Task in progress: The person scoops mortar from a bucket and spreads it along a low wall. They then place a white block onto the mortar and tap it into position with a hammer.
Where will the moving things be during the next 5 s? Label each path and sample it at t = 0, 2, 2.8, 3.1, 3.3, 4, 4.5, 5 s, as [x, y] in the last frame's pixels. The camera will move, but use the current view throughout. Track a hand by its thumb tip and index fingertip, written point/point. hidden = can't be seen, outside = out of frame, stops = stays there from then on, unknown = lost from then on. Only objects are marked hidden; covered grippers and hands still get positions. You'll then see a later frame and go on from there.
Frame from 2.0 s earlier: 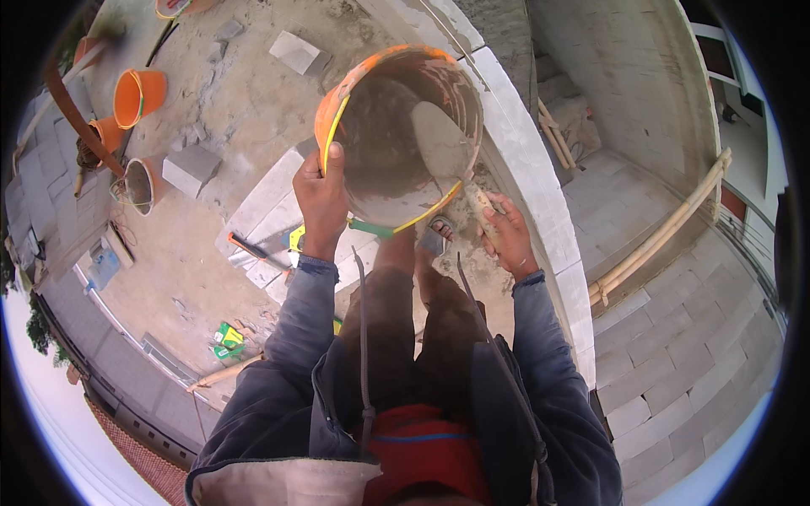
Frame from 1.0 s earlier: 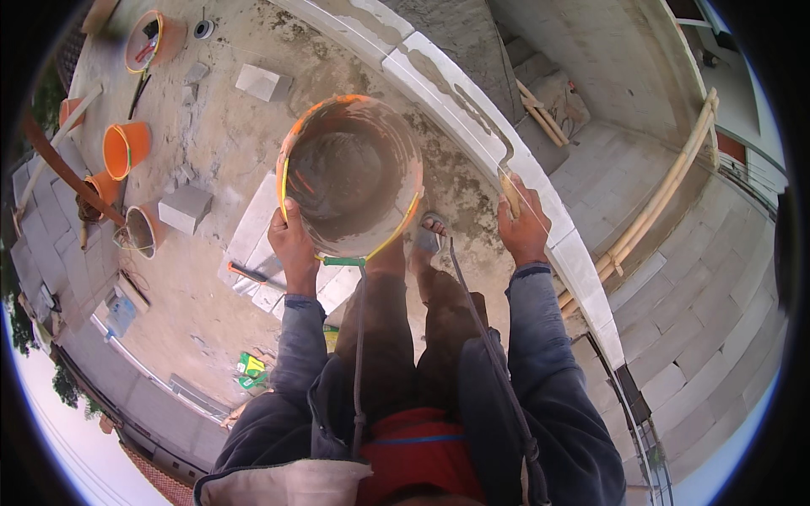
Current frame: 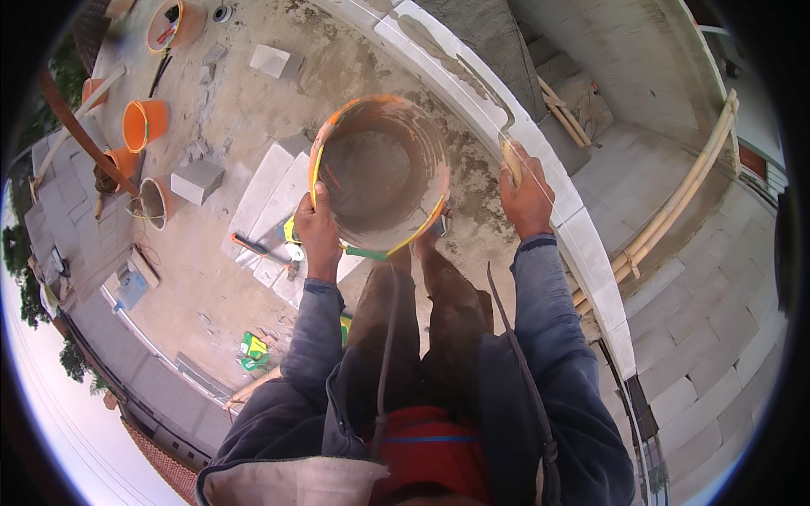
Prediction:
orange mortar bucket with yellow handle: [378, 175] [325, 161] [370, 161] [373, 152] [372, 158] [292, 151] [212, 130] [212, 122]
trowel with wooden handle: [499, 124] [501, 115] [431, 157] [490, 106] [488, 86] [378, 126] [284, 119] [291, 141]
left hand: [316, 183]/[327, 206] [276, 181]/[286, 204] [321, 165]/[322, 195] [318, 162]/[331, 182] [316, 168]/[332, 183] [264, 159]/[268, 193] [199, 132]/[206, 163] [198, 124]/[203, 155]
right hand: [504, 167]/[513, 140] [509, 164]/[520, 140] [464, 194]/[460, 184] [507, 162]/[512, 144] [502, 140]/[511, 118] [427, 158]/[424, 128] [315, 101]/[301, 91] [312, 141]/[304, 126]

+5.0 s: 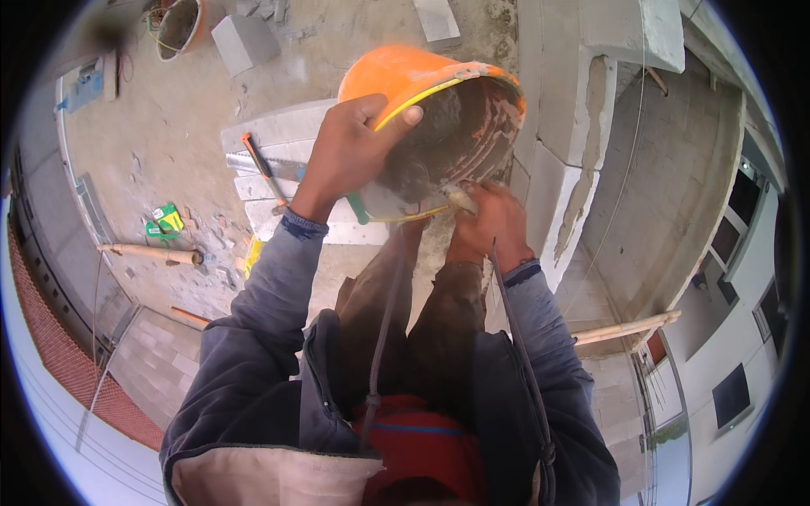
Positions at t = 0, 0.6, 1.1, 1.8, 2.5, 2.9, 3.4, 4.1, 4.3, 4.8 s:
orange mortar bucket with yellow handle: [433, 133] [482, 115] [425, 151] [427, 153] [418, 158] [412, 161] [397, 171] [391, 139] [409, 106] [439, 88]
trowel with wooden handle: [443, 183] [588, 195] [626, 114] [717, 96] [703, 55] hidden [698, 74] [470, 116] [467, 111] [478, 94]
left hand: [418, 115]/[378, 139] [379, 93]/[377, 134] [352, 146]/[358, 172] [360, 159]/[369, 184] [367, 162]/[370, 190] [371, 166]/[375, 193] [352, 181]/[358, 206] [366, 138]/[378, 165] [374, 111]/[384, 137] [427, 82]/[417, 89]
right hand: [464, 214]/[464, 185] [601, 262]/[611, 232] [642, 166]/[643, 156] [745, 146]/[749, 138] unknown

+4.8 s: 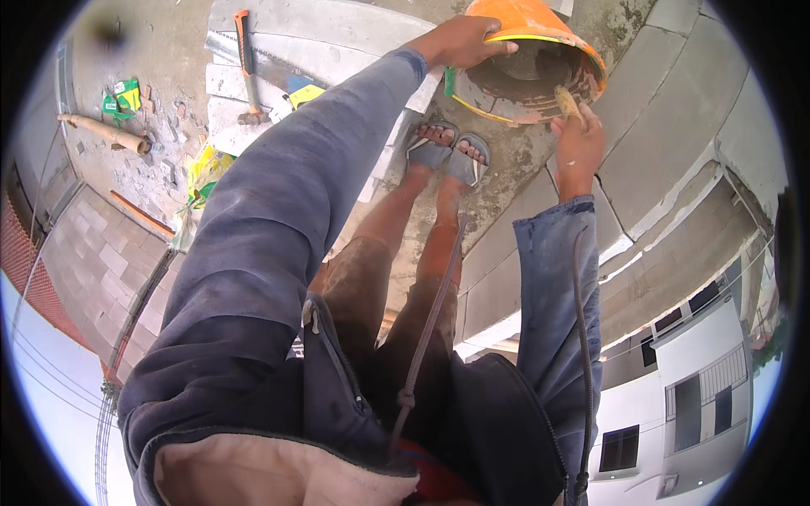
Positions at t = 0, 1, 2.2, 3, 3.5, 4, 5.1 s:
orange mortar bucket with yellow handle: [528, 63] [504, 83] stops
trowel with wooden handle: [563, 95] [535, 92] stops
long white block: [247, 137] [247, 137] [287, 249] [333, 252] [368, 295] [356, 272] [338, 348]
left hand: [524, 50]/[500, 47] [426, 123]/[419, 129] [219, 278]/[217, 240] [314, 358]/[308, 324] [331, 338]/[333, 300] [341, 247]/[345, 234] [369, 280]/[378, 277]
right hand: [573, 116]/[579, 106] [442, 179]/[445, 177] [251, 304]/[272, 266] [433, 198]/[418, 185] [406, 293]/[387, 272] [389, 286]/[377, 269] [305, 382]/[329, 376]

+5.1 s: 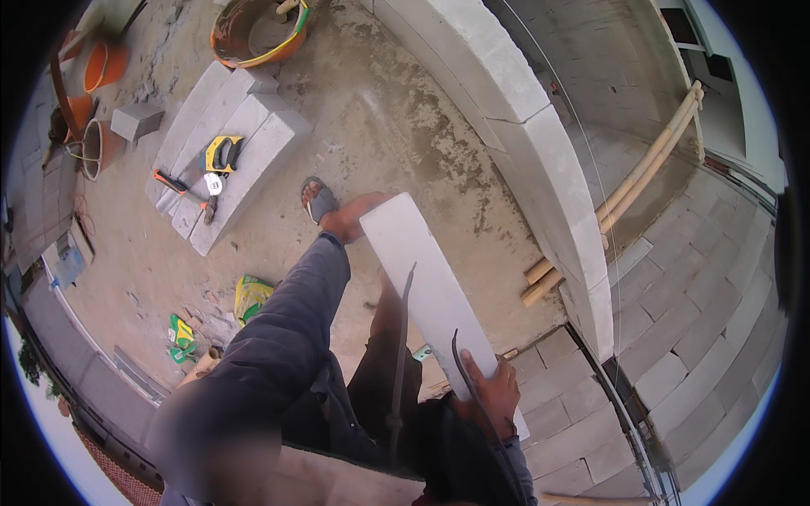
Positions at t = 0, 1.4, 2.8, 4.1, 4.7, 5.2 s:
long white block: [438, 301] hidden hidden hidden hidden outside
left hand: [387, 204]/[401, 199] [213, 262]/[218, 257] [225, 387]/[237, 385] [224, 368]/[236, 365] [227, 356]/[239, 354] [204, 320]/[216, 316]
right hand: [455, 392]/[464, 349] [635, 464]/[721, 384] outside outside outside outside

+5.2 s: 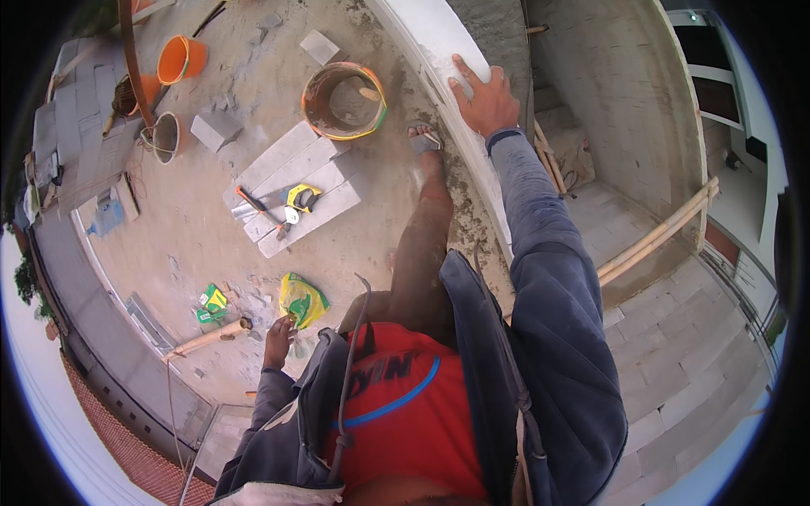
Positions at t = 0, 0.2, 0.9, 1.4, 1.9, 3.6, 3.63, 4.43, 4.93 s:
long white block: [440, 35] [448, 47] [454, 64] [456, 67] [420, 25] stops
hammer with orange and black handle: [262, 210] [262, 210] [262, 210] [262, 210] [262, 210] [477, 69] [478, 57] [469, 19] outside
left hand: [288, 320]/[292, 316] [297, 328]/[300, 324] [311, 335]/[315, 332] [313, 331]/[317, 327] [322, 294]/[324, 292] [399, 79]/[371, 77] [413, 63]/[382, 66] [431, 24]/[401, 30] [430, 20]/[395, 29]
right hand: [454, 84]/[457, 58] [455, 83]/[458, 58] [453, 83]/[458, 57] [454, 85]/[459, 59] [460, 83]/[465, 58] [455, 82]/[466, 77] [462, 65]/[472, 62] [466, 7]/[474, 6] outside

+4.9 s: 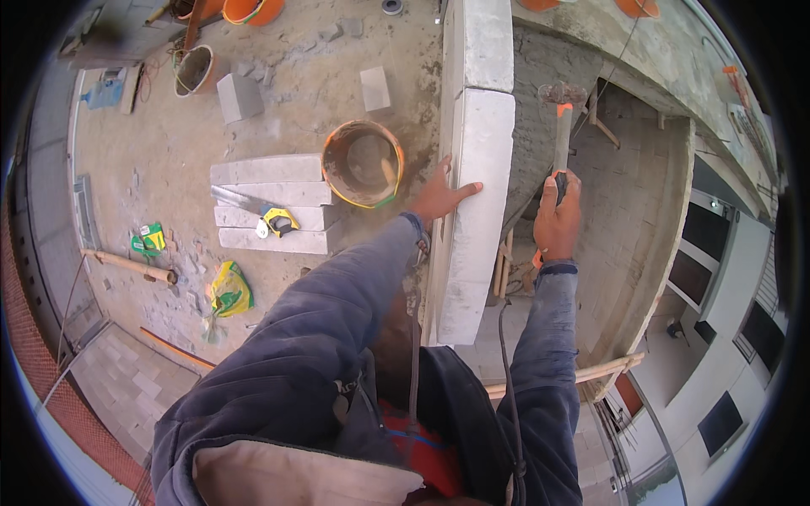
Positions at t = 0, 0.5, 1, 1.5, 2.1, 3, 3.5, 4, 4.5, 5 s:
hammer with orange and black handle: [561, 149] [467, 68] [467, 86] [469, 95] [457, 80] [558, 187] [553, 191] [517, 181] [514, 175] [472, 373]
left hand: [482, 185]/[448, 157] [501, 96]/[464, 96] [499, 92]/[464, 90] [501, 99]/[470, 94] [500, 97]/[470, 96] [486, 165]/[453, 148] [485, 163]/[455, 148] [484, 163]/[451, 146] [482, 161]/[459, 149] [505, 215]/[509, 185]
right hand: [549, 185]/[558, 172] [481, 68]/[458, 51] [453, 56]/[439, 60] [456, 71]/[445, 74] [446, 67]/[438, 66] [532, 215]/[548, 200] [545, 196]/[536, 196] [518, 178]/[509, 183] [519, 181]/[520, 181] [475, 386]/[476, 380]

